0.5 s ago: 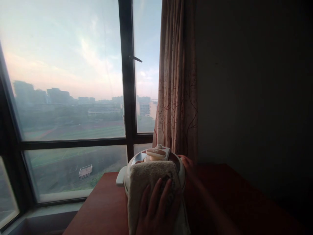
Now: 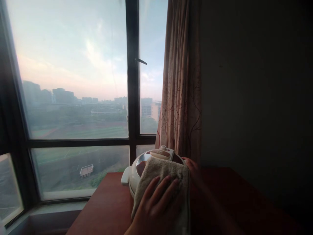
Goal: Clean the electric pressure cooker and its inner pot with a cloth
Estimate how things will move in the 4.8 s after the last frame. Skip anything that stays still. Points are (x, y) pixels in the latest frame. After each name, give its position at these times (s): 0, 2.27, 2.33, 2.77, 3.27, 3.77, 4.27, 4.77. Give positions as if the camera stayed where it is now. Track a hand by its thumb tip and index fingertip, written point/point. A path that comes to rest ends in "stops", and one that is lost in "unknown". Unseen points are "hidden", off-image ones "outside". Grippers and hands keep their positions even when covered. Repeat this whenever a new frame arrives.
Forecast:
beige patterned cloth: (163, 186) (226, 192) (231, 189) (184, 185) (186, 156) (192, 169) (189, 158) (197, 176)
left hand: (175, 210)/(182, 193) (177, 212)/(184, 200) (158, 199)/(166, 193) (130, 169)/(130, 163) (130, 172)/(131, 163) stops

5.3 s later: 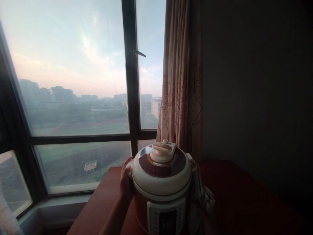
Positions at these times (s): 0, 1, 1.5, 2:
beige patterned cloth: (201, 189) (191, 150) (196, 159) (183, 191)
right hand: (195, 197)/(196, 185) (190, 148)/(184, 151) (194, 166)/(191, 159) (174, 213)/(181, 193)

